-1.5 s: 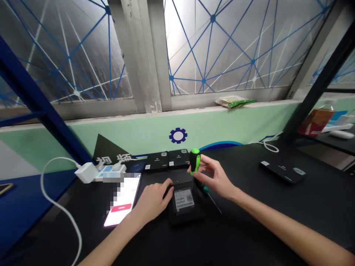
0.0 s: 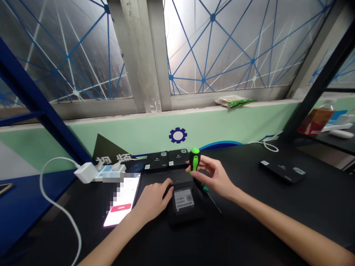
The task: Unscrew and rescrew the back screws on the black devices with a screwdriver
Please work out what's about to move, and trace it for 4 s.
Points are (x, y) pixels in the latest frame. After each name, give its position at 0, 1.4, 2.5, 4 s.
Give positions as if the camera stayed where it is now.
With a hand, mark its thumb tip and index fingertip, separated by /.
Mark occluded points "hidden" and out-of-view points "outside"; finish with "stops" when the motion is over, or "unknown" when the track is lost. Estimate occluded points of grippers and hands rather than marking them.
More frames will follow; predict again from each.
right hand: (191, 175)/(189, 168) (192, 172)/(190, 166) (189, 171)/(191, 164) (186, 182)/(192, 182)

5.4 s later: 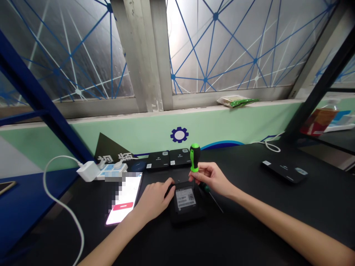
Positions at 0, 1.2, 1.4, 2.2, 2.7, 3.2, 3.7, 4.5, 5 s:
lime green and black screwdriver: (195, 165) (194, 165) (195, 163) (213, 167) (212, 173) (213, 172) (217, 165) (213, 172) (212, 179)
left hand: (174, 187)/(173, 187) (174, 187)/(173, 187) (174, 186)/(173, 187) (174, 187)/(173, 187) (175, 187)/(179, 181) (174, 186)/(179, 182) (179, 192)/(164, 198) (180, 194)/(179, 190) (177, 196)/(184, 186)
right hand: (191, 175)/(190, 179) (192, 176)/(190, 178) (193, 174)/(190, 176) (196, 165)/(197, 173) (194, 170)/(195, 181) (194, 169)/(197, 182) (203, 158)/(206, 175) (200, 165)/(207, 170) (200, 171)/(212, 176)

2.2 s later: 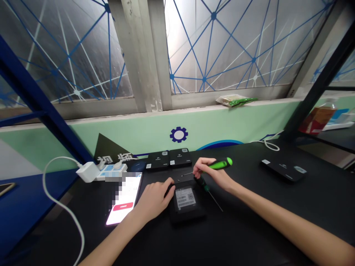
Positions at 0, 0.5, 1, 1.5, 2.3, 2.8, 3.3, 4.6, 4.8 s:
lime green and black screwdriver: (212, 166) (211, 172) (212, 172) (216, 164) (213, 172) (211, 178) (211, 179) stops
small dark green and black screwdriver: (206, 188) (206, 188) (206, 188) (206, 188) (206, 188) (206, 188) (206, 188) (201, 179) (200, 169)
left hand: (174, 186)/(173, 187) (174, 187)/(179, 180) (174, 186)/(179, 181) (179, 192)/(164, 197) (179, 194)/(179, 189) (177, 195)/(184, 186) (176, 187)/(176, 189) stops
right hand: (196, 165)/(196, 173) (193, 169)/(194, 181) (194, 168)/(197, 181) (202, 157)/(205, 174) (200, 165)/(207, 169) (199, 170)/(211, 175) (199, 167)/(212, 175) (196, 171)/(205, 177) (200, 161)/(204, 167)

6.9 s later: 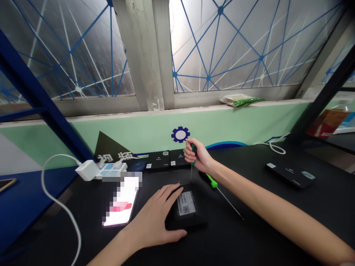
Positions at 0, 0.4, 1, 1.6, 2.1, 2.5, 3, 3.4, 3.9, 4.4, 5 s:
small dark green and black screwdriver: (193, 159) (191, 161) (193, 158) (193, 159) (193, 163) (195, 165) (193, 168) (194, 168) (199, 155) (216, 174) (210, 187)
black device with white back label: (187, 205) (186, 206) (187, 206) (188, 206) (189, 210) (190, 213) (189, 213) (189, 211) stops
left hand: (182, 234)/(186, 189) (184, 232)/(186, 190) (183, 234)/(187, 190) (189, 220)/(188, 189) (198, 238)/(190, 189) (198, 243)/(193, 191) (194, 243)/(191, 192) (194, 241)/(187, 190) (196, 236)/(187, 189) (173, 195)/(175, 191) (167, 200)/(164, 211)
right hand: (186, 140)/(193, 149) (182, 143)/(190, 153) (189, 142)/(195, 148) (189, 142)/(194, 148) (187, 145)/(191, 150) (188, 150)/(193, 153) (185, 152)/(191, 155) (184, 150)/(191, 154) (191, 139)/(197, 145) (200, 155)/(207, 165) (197, 171)/(201, 177)

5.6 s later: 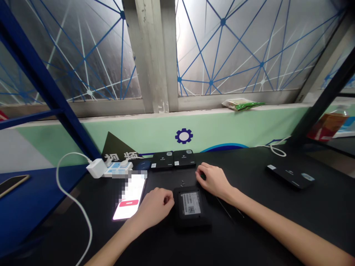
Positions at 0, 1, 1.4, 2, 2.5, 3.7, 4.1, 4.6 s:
right hand: (198, 173)/(200, 177) (201, 230)/(180, 195) (200, 231)/(183, 201) (197, 233)/(181, 195) (197, 230)/(180, 192) (194, 235)/(188, 192) (195, 234)/(191, 197) (196, 233)/(182, 190)

